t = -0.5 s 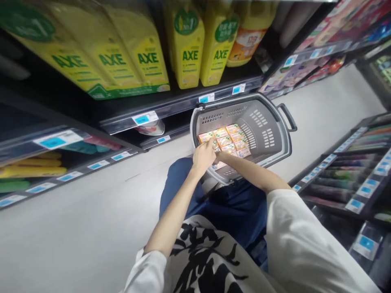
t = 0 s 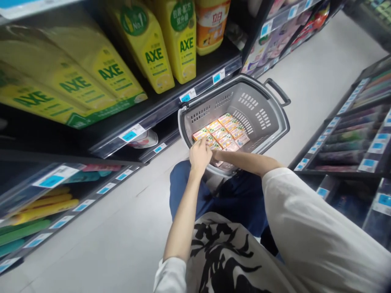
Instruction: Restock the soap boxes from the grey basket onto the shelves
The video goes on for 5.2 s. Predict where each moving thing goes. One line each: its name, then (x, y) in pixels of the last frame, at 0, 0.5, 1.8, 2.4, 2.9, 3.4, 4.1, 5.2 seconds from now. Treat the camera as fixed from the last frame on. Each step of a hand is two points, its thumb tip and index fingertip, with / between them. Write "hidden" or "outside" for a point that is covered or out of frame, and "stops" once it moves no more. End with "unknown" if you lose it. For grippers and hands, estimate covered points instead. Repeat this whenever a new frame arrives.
pink soap box with blue picture: hidden hidden (193, 134) (184, 130) (184, 129) (186, 131) (164, 145) (195, 126)
left hand: (204, 147)/(209, 141) (205, 146)/(210, 141) (198, 132)/(173, 128) (172, 139)/(169, 135) (177, 138)/(176, 137) (196, 138)/(174, 129) (177, 141)/(176, 133) (190, 135)/(173, 113)

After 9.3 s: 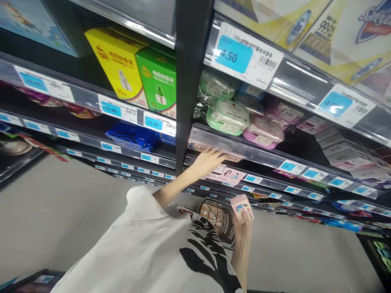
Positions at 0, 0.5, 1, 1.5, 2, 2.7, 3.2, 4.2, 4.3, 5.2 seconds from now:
pink soap box with blue picture: (242, 208) (215, 158) (208, 153) (207, 153) (203, 151) (202, 151) (202, 151) (202, 151) (202, 151) hidden
left hand: (218, 161)/(227, 158) (198, 177)/(206, 170) (195, 176)/(205, 167) (172, 169)/(174, 162) (191, 150)/(187, 148) (194, 151)/(190, 149) (193, 152)/(191, 137) (185, 192)/(189, 184) (188, 214)/(193, 215) (207, 255)/(208, 253)
right hand: (245, 210)/(245, 203) (211, 159)/(220, 153) (203, 158)/(209, 152) (209, 162)/(214, 153) (204, 168)/(213, 156) (247, 155)/(251, 151) (237, 151)/(237, 152) (245, 212)/(242, 205) (235, 230)/(231, 226) outside

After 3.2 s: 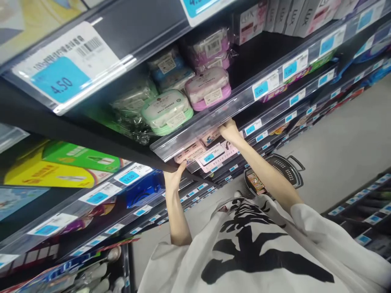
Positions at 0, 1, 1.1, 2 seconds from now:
left hand: (185, 160)/(174, 151) (214, 189)/(211, 182) (234, 199)/(238, 196) (281, 208)/(281, 206)
right hand: (215, 123)/(216, 123) (271, 158)/(265, 155) (280, 176)/(275, 176) (317, 235)/(310, 234)

